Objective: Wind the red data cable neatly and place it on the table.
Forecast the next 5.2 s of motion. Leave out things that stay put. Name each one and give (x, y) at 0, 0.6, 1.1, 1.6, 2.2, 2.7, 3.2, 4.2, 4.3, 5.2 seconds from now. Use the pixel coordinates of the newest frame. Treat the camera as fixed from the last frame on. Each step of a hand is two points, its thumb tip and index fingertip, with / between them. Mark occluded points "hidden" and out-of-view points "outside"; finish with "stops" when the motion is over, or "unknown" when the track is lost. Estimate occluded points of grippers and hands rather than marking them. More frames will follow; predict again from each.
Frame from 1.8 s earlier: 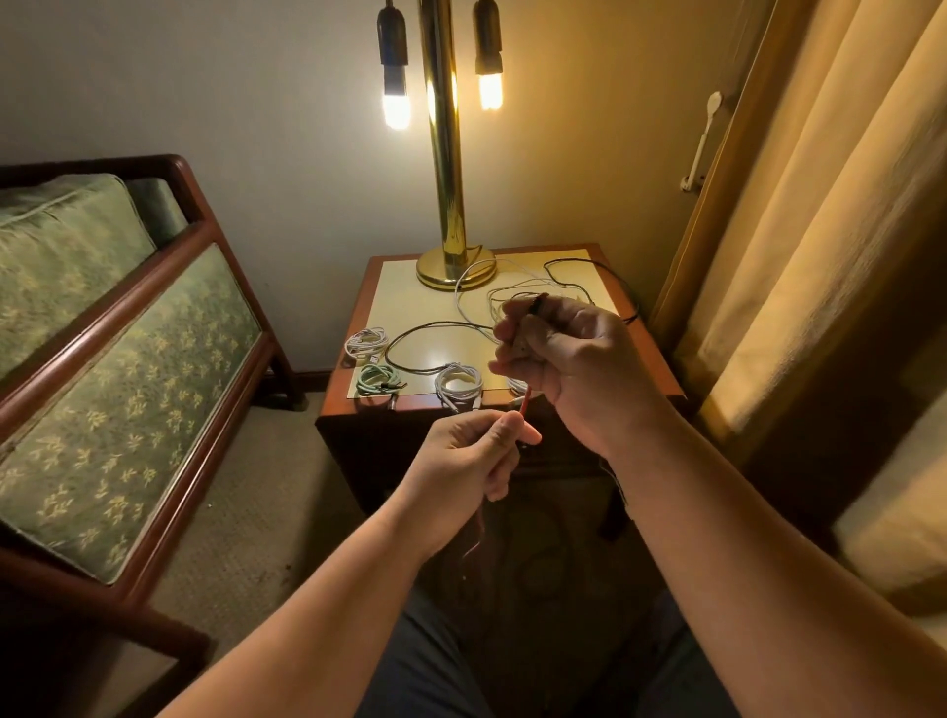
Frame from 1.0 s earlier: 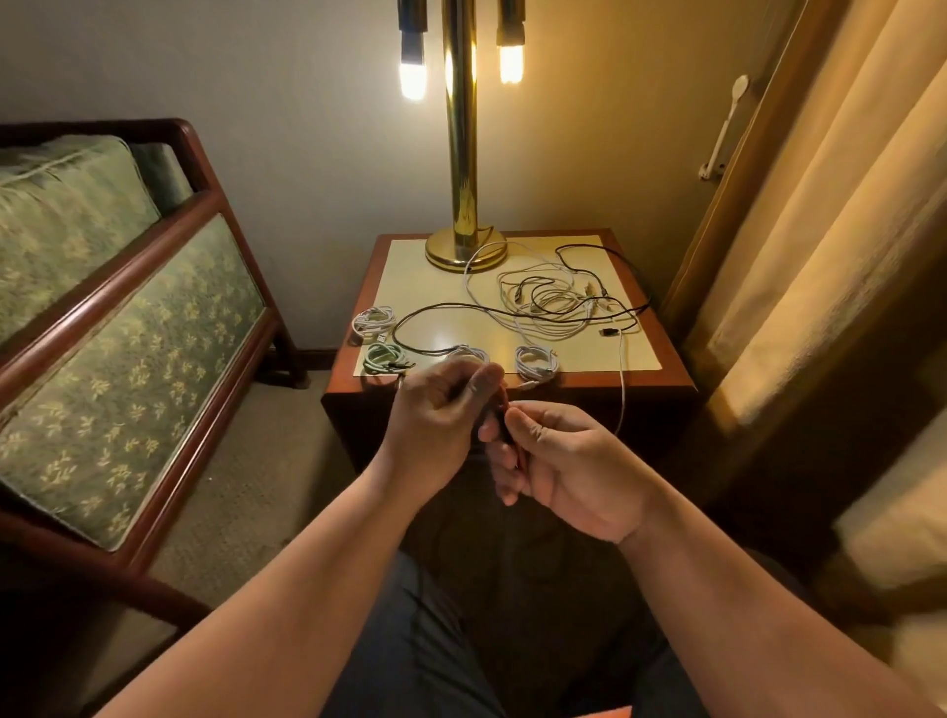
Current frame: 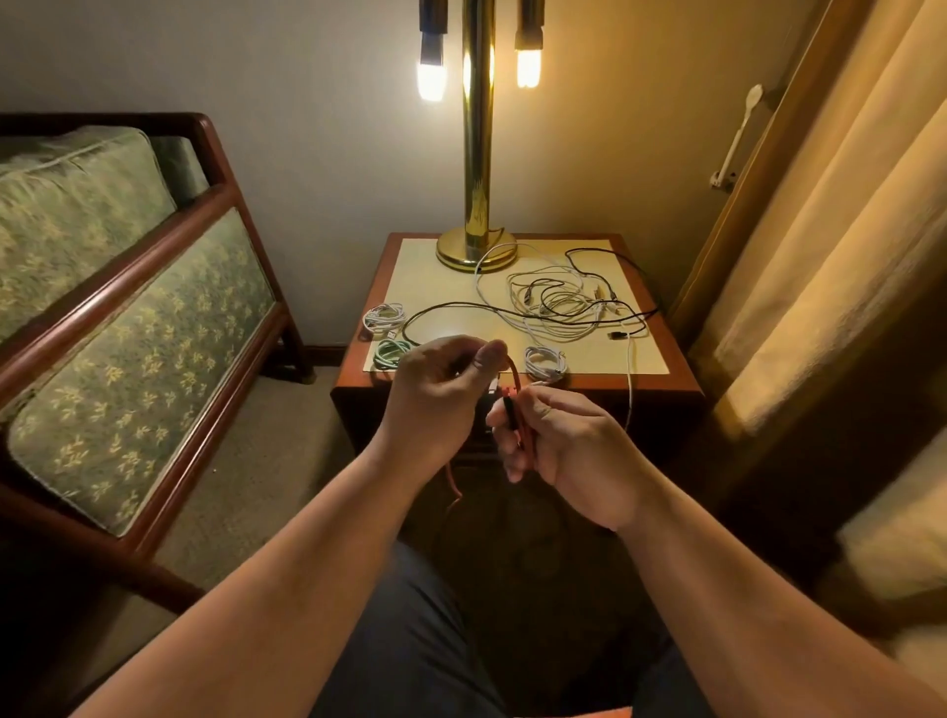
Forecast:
red data cable: (519, 415) (552, 366) (507, 430) (562, 370) (503, 440) (556, 372) (498, 448) (506, 443) (514, 429) (533, 396)
left hand: (497, 346)/(501, 361) (534, 378)/(552, 415) (488, 349)/(493, 387) (552, 394)/(564, 441) (473, 344)/(484, 377) (543, 395)/(547, 437) (478, 356)/(484, 383) (476, 347)/(475, 390) (487, 355)/(493, 401) (509, 381)/(503, 411)
right hand: (519, 398)/(490, 427) (551, 311)/(531, 317) (511, 410)/(478, 442) (575, 308)/(550, 322) (504, 413)/(473, 436) (558, 325)/(533, 333) (498, 414)/(464, 452) (500, 396)/(477, 446) (512, 388)/(484, 427) (530, 360)/(515, 391)

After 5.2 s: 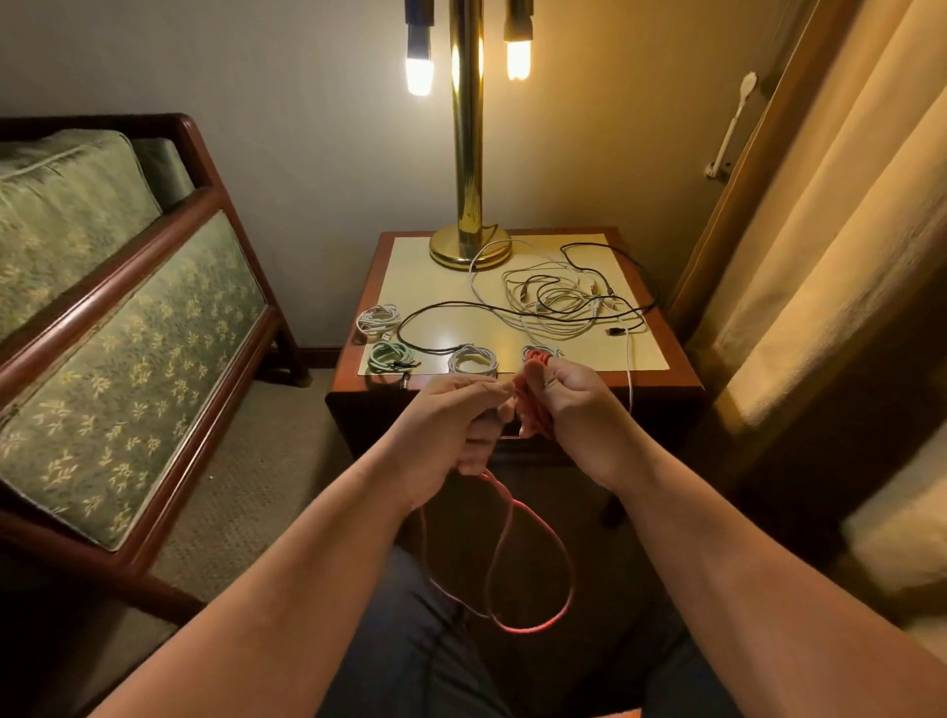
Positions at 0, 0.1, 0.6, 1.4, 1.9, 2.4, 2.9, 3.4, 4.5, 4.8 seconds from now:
red data cable: (533, 400) (531, 411) (545, 450) (559, 385) (527, 460) (570, 351) (565, 377) (541, 397) (572, 361) (543, 406)
left hand: (507, 385)/(502, 416) (501, 390)/(498, 414) (512, 376)/(505, 422) (547, 399)/(539, 445) (506, 396)/(498, 406) (531, 401)/(526, 457) (552, 408)/(543, 438) (527, 404)/(530, 408) (550, 428)/(569, 454) (507, 357)/(517, 385)
right hand: (528, 362)/(514, 394) (523, 375)/(508, 413) (540, 407)/(517, 446) (560, 334)/(536, 368) (522, 413)/(497, 452) (575, 294)/(551, 323) (570, 330)/(545, 358) (533, 365)/(522, 402) (585, 306)/(560, 331) (531, 382)/(515, 409)

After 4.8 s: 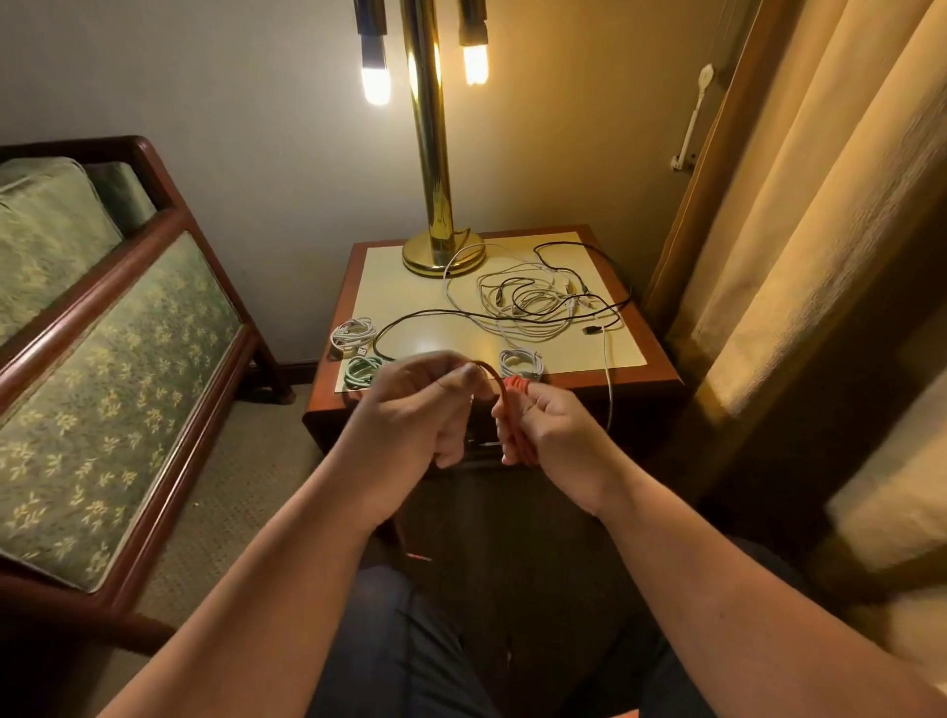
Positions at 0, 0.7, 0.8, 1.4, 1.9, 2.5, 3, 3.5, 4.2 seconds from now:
red data cable: (516, 417) (534, 369) (541, 361) (495, 459) (560, 360) (501, 458) (505, 454) (492, 439) (486, 428)
left hand: (473, 373)/(485, 400) (512, 426)/(533, 450) (533, 433)/(547, 465) (440, 350)/(459, 384) (529, 420)/(534, 477) (475, 368)/(483, 415) (457, 359)/(469, 399) (474, 382)/(479, 381) (487, 418)/(498, 405)
right hand: (505, 391)/(491, 420) (541, 317)/(505, 340) (549, 308)/(516, 329) (492, 416)/(455, 454) (578, 307)/(529, 333) (491, 410)/(469, 457) (498, 420)/(492, 441) (497, 378)/(489, 425) (489, 382)/(480, 392)

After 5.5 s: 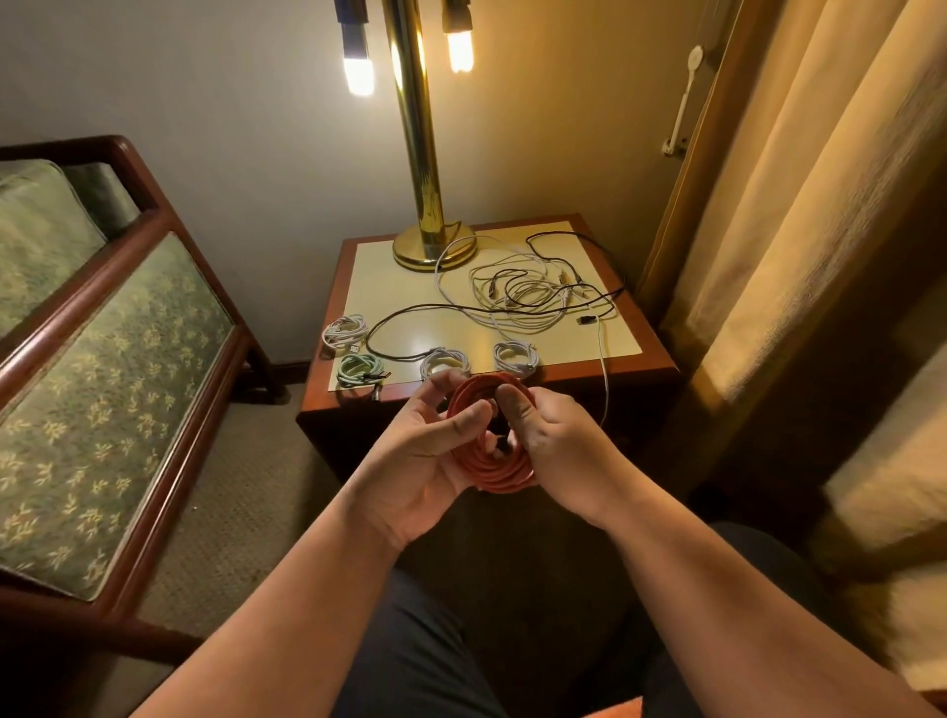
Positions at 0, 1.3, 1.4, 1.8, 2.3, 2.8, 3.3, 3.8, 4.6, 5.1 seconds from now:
red data cable: (494, 432) (497, 424) (496, 425) (500, 425) (505, 430) (504, 427) (494, 432) (514, 428) (520, 442) (507, 432)
left hand: (502, 421)/(485, 374) (500, 427)/(471, 382) (498, 420)/(470, 374) (498, 391)/(475, 391) (492, 424)/(478, 395) (502, 428)/(489, 389) (486, 420)/(510, 371) (481, 413)/(469, 405) (457, 416)/(466, 414) (463, 386)/(489, 415)
right hand: (502, 382)/(486, 419) (508, 373)/(497, 407) (513, 372)/(496, 410) (519, 371)/(503, 407) (507, 387)/(510, 416) (509, 386)/(505, 415) (512, 381)/(497, 429) (525, 379)/(528, 425) (523, 416)/(505, 427) (516, 400)/(501, 407)

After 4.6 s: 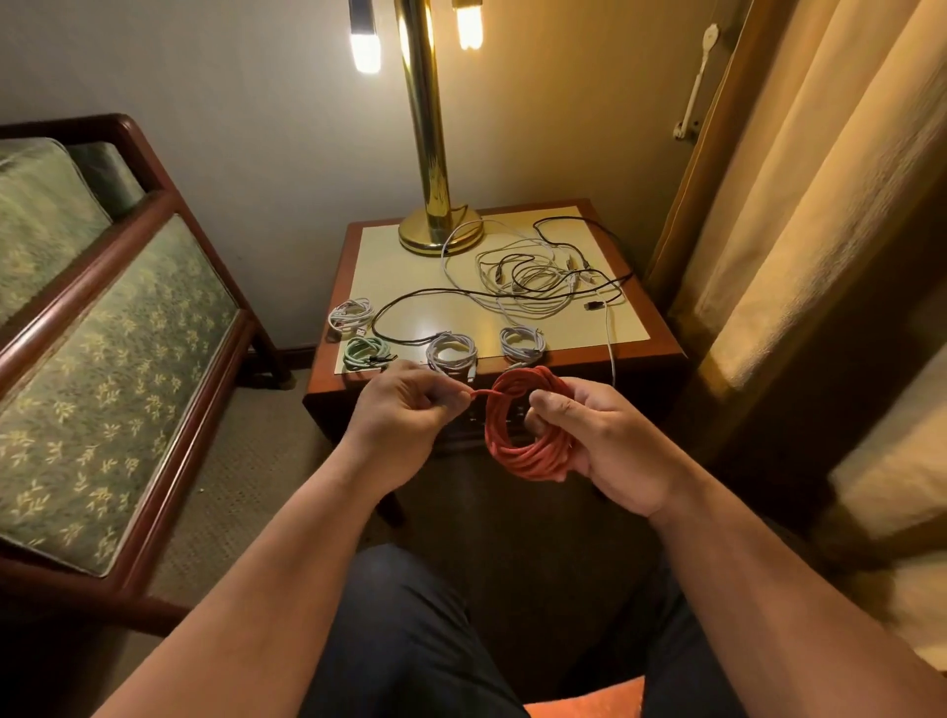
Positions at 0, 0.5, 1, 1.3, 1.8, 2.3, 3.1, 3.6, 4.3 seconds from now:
red data cable: (528, 423) (515, 413) (522, 423) (505, 429) (510, 418) (517, 440) (525, 453) (543, 452) (546, 414)
left hand: (465, 397)/(475, 395) (472, 366)/(497, 397) (525, 428)/(531, 428) (498, 421)/(504, 442) (493, 433)/(499, 426) (491, 434)/(480, 436) (485, 441)/(492, 442) (506, 418)/(515, 419) (461, 385)/(474, 376)
right hand: (532, 397)/(513, 409) (525, 381)/(509, 389) (526, 394)/(514, 405) (510, 406)/(498, 405) (521, 394)/(504, 410) (510, 468)/(518, 457) (527, 484)/(526, 461) (542, 474)/(490, 415) (547, 444)/(501, 362)

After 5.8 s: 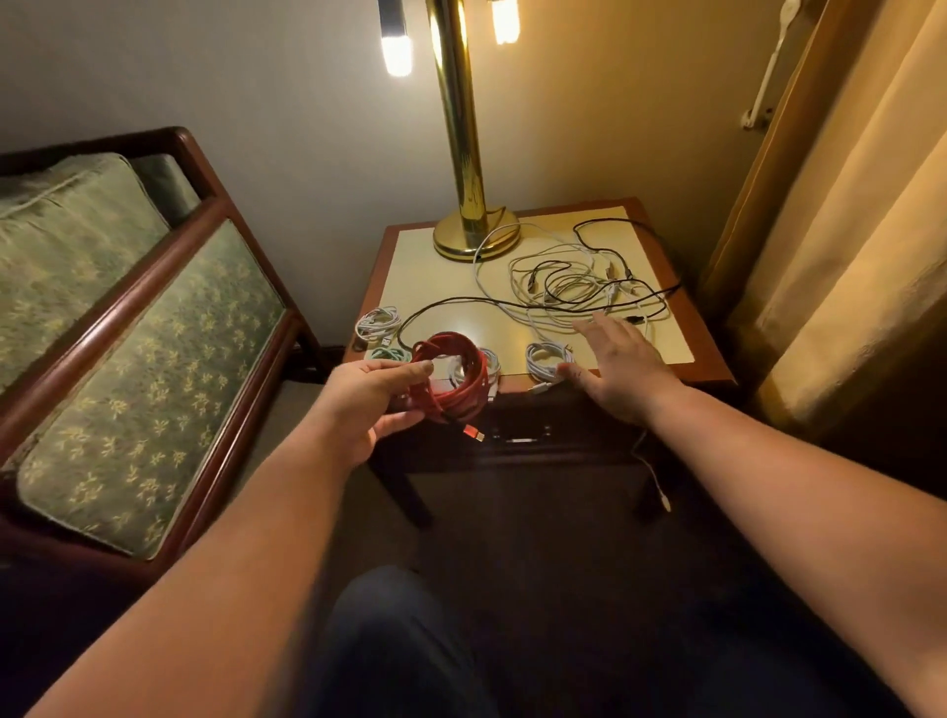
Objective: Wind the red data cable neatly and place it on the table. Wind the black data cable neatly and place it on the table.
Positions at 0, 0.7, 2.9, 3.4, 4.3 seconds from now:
red data cable: (448, 379) (416, 263) (426, 276) stops
black data cable: (537, 306) (537, 306) (590, 89) (634, 79) (675, 112)
left hand: (432, 366)/(428, 370) (406, 263)/(390, 271) (483, 41)/(482, 66) unknown
right hand: (560, 364)/(577, 323) (555, 341)/(554, 315) unknown

